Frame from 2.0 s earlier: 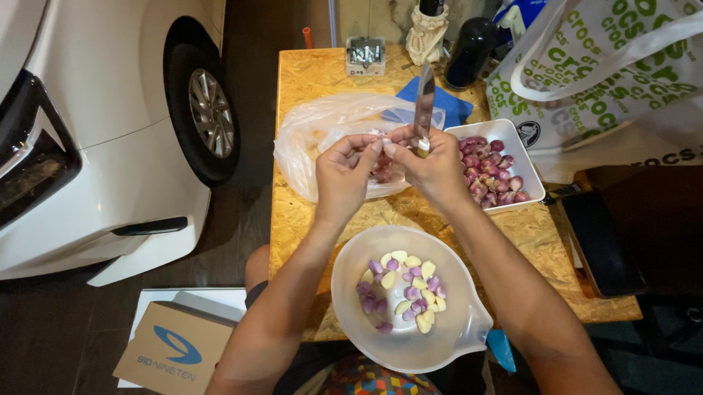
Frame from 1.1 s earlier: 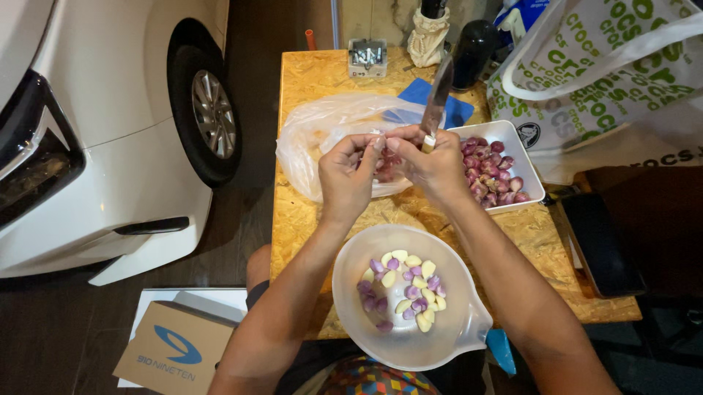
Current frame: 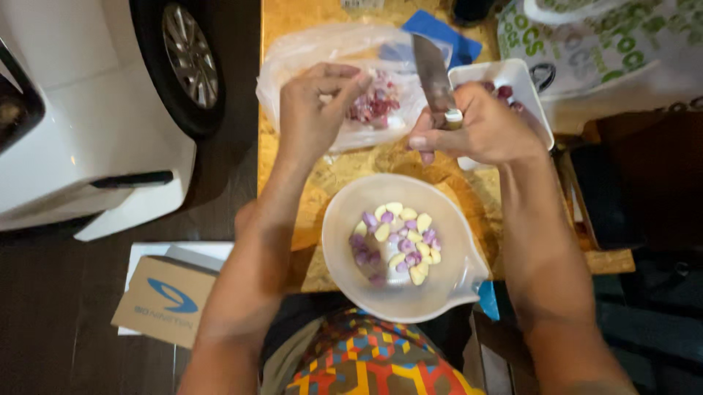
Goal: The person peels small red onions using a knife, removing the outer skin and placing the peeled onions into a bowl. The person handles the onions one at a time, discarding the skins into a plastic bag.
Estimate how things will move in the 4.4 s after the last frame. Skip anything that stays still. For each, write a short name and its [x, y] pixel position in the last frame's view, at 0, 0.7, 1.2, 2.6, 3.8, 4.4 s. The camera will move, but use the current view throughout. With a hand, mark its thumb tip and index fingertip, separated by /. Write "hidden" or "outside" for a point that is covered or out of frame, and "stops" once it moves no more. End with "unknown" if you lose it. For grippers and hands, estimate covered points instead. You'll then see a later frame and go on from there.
small kitchen knife: [437, 90] [514, 248] outside [594, 113] [396, 165] [352, 93]
translucent plastic bowl with handle: [398, 247] [410, 263] [604, 275] [505, 89] [489, 85] [489, 85]
white square tray of red onions: [502, 108] [502, 108] [501, 115] [415, 230] [390, 226] [374, 210]
left hand: [358, 81]/[361, 75] [409, 127]/[403, 100] [496, 189]/[490, 159] [390, 251]/[378, 237] [355, 225]/[348, 214] [321, 94]/[330, 86]
right hand: [415, 143]/[414, 144] [460, 256]/[470, 222] [667, 291]/[693, 258] [559, 116]/[619, 99] [401, 183]/[398, 147] [371, 128]/[360, 104]

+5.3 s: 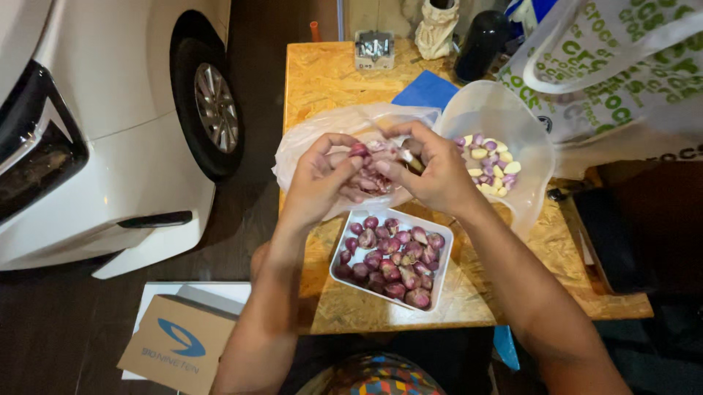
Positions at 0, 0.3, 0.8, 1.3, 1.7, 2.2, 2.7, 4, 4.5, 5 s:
small kitchen knife: [395, 145] [391, 130] [390, 140] [396, 169] [382, 153] [365, 161] [379, 153] [388, 142] [384, 138] [361, 153]
small red onion: [359, 151] [372, 152] [372, 165] [356, 155] [367, 158] [369, 161] [374, 157] [356, 161] [358, 149] [360, 151]
small red onion segment: hidden hidden [382, 167] [392, 211] hidden hidden hidden hidden hidden hidden
left hand: [359, 155]/[360, 139] [368, 165]/[372, 147] [366, 164]/[375, 157] [350, 150]/[364, 144] [359, 161]/[371, 151] [361, 165]/[373, 161] [366, 163]/[377, 153] [343, 158]/[359, 146] [349, 153]/[368, 148] [353, 153]/[370, 159]
right hand: [381, 164]/[385, 134] [378, 163]/[379, 154] [380, 171]/[380, 160] [400, 217]/[394, 203] [398, 174]/[388, 139] [390, 178]/[375, 145] [394, 165]/[379, 144] [404, 153]/[385, 152] [387, 158]/[387, 137] [381, 169]/[369, 143]

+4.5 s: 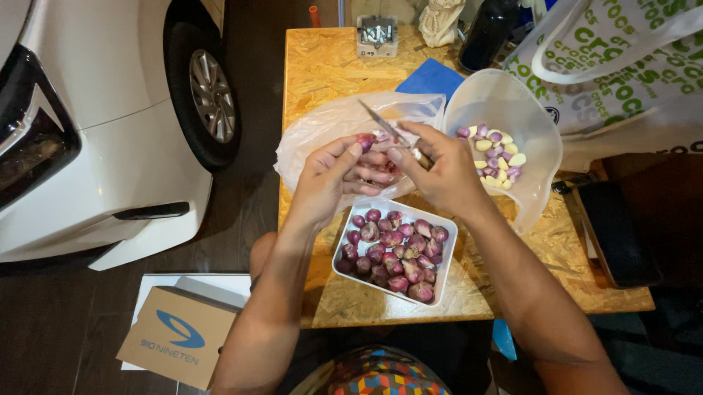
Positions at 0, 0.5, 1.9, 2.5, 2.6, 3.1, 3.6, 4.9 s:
small kitchen knife: [391, 131] [367, 146] [387, 135] [395, 137] [400, 131] [372, 145] [373, 141] [385, 133]
left hand: [355, 146]/[375, 141] [359, 147]/[376, 153] [374, 154]/[379, 133] [348, 142]/[369, 129] [353, 142]/[371, 130] [358, 144]/[371, 140] [364, 147]/[375, 141] [357, 144]/[370, 134]
right hand: [394, 152]/[395, 130] [388, 163]/[376, 136] [408, 146]/[385, 142] [394, 154]/[387, 132] [399, 154]/[398, 138] [394, 165]/[383, 124] [396, 159]/[383, 134] [403, 150]/[386, 135]

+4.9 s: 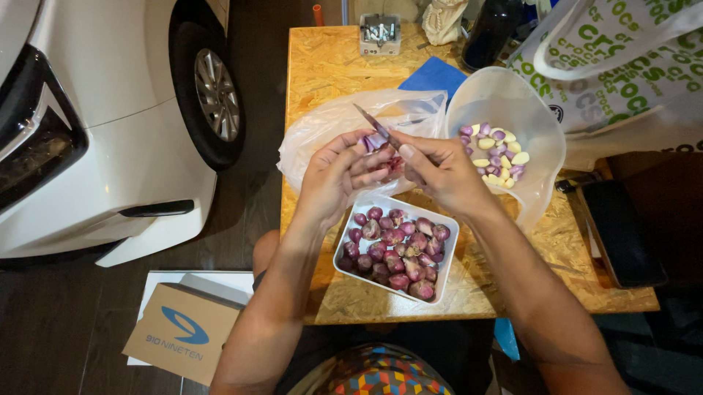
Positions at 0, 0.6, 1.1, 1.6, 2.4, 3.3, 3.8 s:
small kitchen knife: [386, 134] [392, 131] [406, 127] [398, 132] [412, 131] [407, 122] [415, 114]
small red onion: [372, 143] [376, 140] [357, 157] hidden hidden hidden hidden
small red onion: hidden hidden hidden hidden [410, 207] [394, 151] [383, 148]
left hand: [357, 145]/[371, 135] [361, 146]/[370, 132] [362, 161]/[371, 146] [411, 255]/[411, 235] [410, 204]/[421, 195] [376, 147]/[382, 157] [373, 146]/[379, 150]
right hand: [404, 150]/[386, 136] [409, 141]/[387, 138] [415, 143]/[400, 126] [396, 155]/[406, 152] [403, 153]/[400, 152] [382, 168]/[386, 140] [393, 141]/[388, 141]

